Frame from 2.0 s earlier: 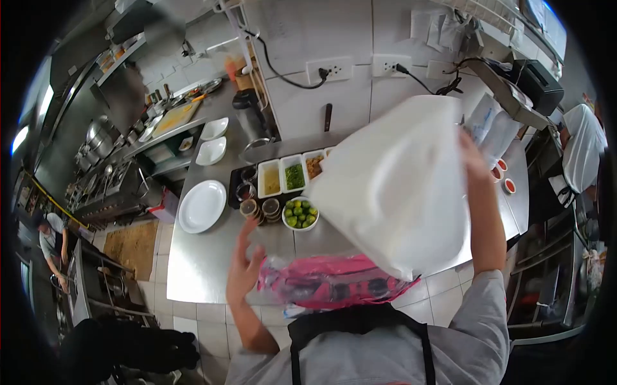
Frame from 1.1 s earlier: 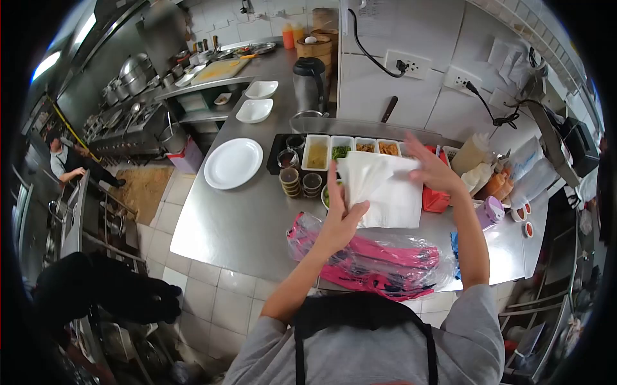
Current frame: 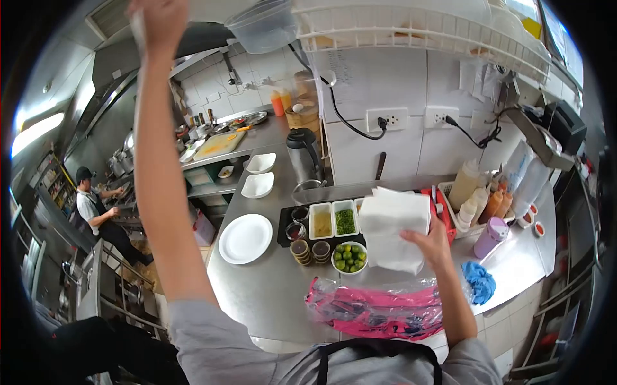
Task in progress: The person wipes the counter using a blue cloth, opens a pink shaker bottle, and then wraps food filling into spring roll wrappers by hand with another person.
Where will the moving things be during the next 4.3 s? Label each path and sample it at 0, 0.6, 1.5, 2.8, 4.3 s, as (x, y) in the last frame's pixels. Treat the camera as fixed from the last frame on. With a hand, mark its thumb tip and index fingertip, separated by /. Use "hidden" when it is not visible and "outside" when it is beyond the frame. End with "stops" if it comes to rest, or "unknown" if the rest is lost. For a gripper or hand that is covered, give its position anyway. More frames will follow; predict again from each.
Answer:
stack of white paper napkins: (395, 229) (325, 212) hidden hidden hidden
pink and clear plastic wrapper: (378, 308) (378, 308) (378, 308) (381, 329) (196, 376)
blue cloth: (478, 282) (478, 282) (478, 282) (478, 282) (188, 342)
left hand: outside (323, 154)/(330, 151) (240, 8)/outside (393, 355)/(394, 304) (196, 373)/(193, 368)
right hand: (401, 234)/(411, 208) (359, 177)/(352, 167) outside (401, 335)/(397, 325) (200, 337)/(193, 336)

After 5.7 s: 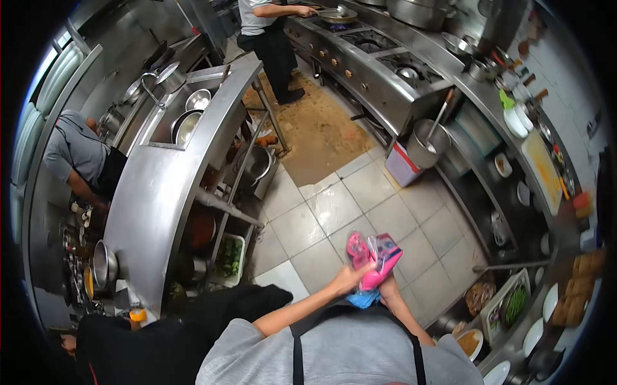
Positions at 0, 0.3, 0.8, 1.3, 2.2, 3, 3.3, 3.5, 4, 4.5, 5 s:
pink and clear plastic wrapper: (374, 257) (322, 166) (286, 59) (245, 25) (201, 47) hidden hidden hidden hidden hidden hidden
blue cloth: (363, 298) (346, 197) (279, 69) (239, 67) (242, 65) (344, 275) (387, 368) outside outside hidden hidden
left hand: (375, 265)/(371, 249) (319, 168)/(314, 164) (271, 81)/(273, 87) (259, 96)/(259, 97) (257, 89)/(270, 93) (365, 296)/(343, 296) (405, 335)/(392, 351) outside outside outside unknown
right hand: (370, 264)/(368, 255) (331, 192)/(333, 189) (290, 76)/(294, 69) (246, 37)/(253, 28) (249, 85)/(246, 93) (322, 295)/(317, 314) (386, 338)/(391, 359) outside outside outside outside

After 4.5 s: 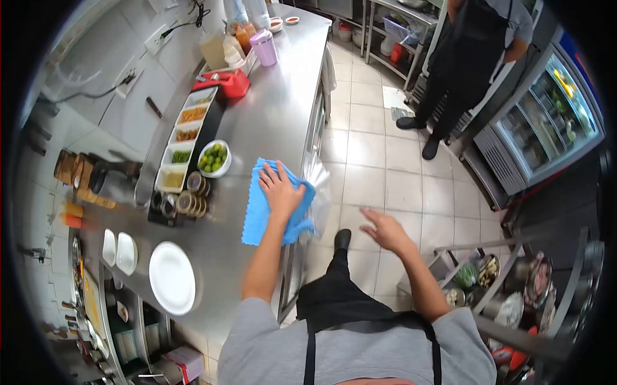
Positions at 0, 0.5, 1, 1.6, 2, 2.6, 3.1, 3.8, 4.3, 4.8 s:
blue cloth: (277, 203) (301, 91) (310, 57) (331, 15) outside (239, 17) (252, 14) (300, 6) (340, 10) (348, 8)
left hand: (303, 185)/(278, 161) (327, 81)/(311, 65) (327, 49)/(314, 40) (343, 10)/(338, 8) (321, 3)/(316, 7) (307, 13)/(303, 19) (309, 18)/(309, 23) (319, 14)/(316, 16) (352, 8)/(339, 9) (351, 9)/(343, 7)
right hand: (363, 230)/(365, 212) (394, 180)/(396, 175) (376, 92)/(374, 89) (352, 18)/(347, 23) outside (238, 23)/(232, 24) (252, 20)/(245, 20) (304, 11)/(299, 8) (341, 9)/(334, 14) (342, 11)/(347, 18)

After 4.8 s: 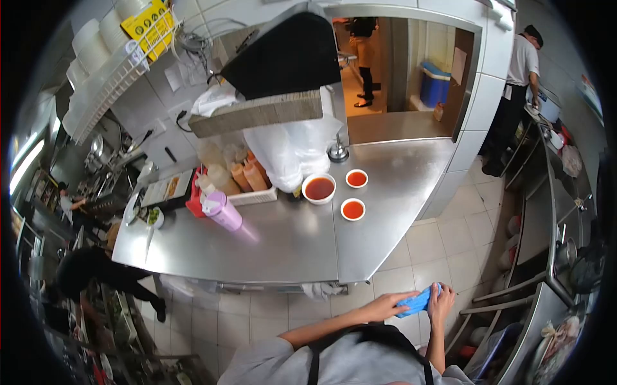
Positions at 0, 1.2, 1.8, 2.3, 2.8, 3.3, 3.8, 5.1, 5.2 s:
blue cloth: (416, 301) (237, 256) (261, 250) (260, 218) stops
pink shaker bottle: (222, 210) (222, 210) (222, 210) (222, 210) (222, 210) (222, 210) (222, 210) (193, 203) (191, 198)
left hand: (407, 309)/(418, 290) (201, 255)/(200, 250) (266, 264)/(272, 256) (263, 221)/(265, 219) (82, 269)/(81, 254) (89, 285)/(81, 275) (146, 228)/(139, 224) (204, 233)/(192, 196) (196, 223)/(179, 189)
right hand: (433, 284)/(427, 295) (258, 248)/(261, 239) (284, 242)/(287, 237) (244, 237)/(245, 231) (147, 242)/(144, 184) (124, 239)/(108, 208) (192, 210)/(190, 192) (162, 182)/(165, 178) (158, 177)/(157, 167)

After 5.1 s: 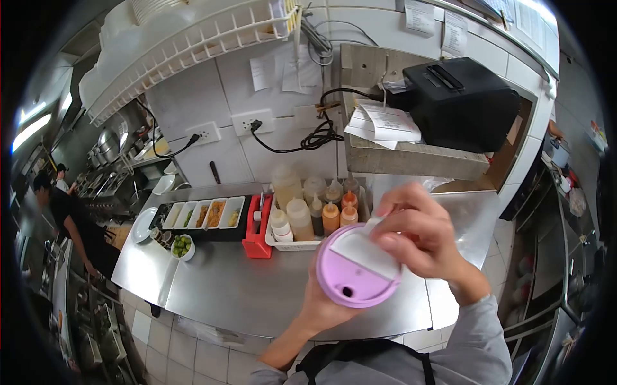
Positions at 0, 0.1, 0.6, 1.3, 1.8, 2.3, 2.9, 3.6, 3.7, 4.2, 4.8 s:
pink shaker bottle: (358, 267) (376, 263) (441, 276) hidden (561, 345) (459, 290) (489, 326) (436, 295) (437, 295) (451, 287) hidden
left hand: (371, 306)/(345, 255) (376, 296)/(339, 246) (372, 300)/(341, 231) (335, 179)/(381, 40) (317, 291)/(422, 145) (442, 316)/(452, 270) (473, 325)/(481, 304) (467, 323)/(473, 307) (466, 323)/(472, 307) (489, 314)/(491, 300) (549, 259)/(551, 253)
right hand: (384, 246)/(383, 239) (413, 243)/(400, 223) (550, 343)/(523, 274) unknown

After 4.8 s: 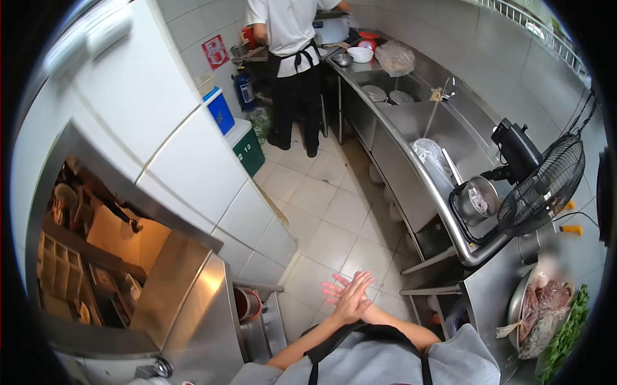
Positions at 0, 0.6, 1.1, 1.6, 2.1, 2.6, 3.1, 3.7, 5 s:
beige rag: hidden (339, 45) (339, 45) (339, 45) (339, 45) (335, 47) (333, 46) (288, 48) (331, 45)
left hand: (372, 300)/(372, 278) (344, 162)/(348, 162) (335, 100)/(333, 98) (315, 90)/(314, 90) (302, 70)/(300, 71) (287, 63)/(287, 64) (287, 64)/(288, 65) (273, 68)/(274, 70) (247, 54)/(244, 56)
right hand: (358, 276)/(332, 277) (355, 154)/(350, 159) (332, 108)/(326, 118) (323, 86)/(324, 89) (332, 50)/(332, 50) (337, 45)/(339, 46) (330, 51)/(328, 50) (287, 50)/(285, 49) (330, 45)/(332, 42)

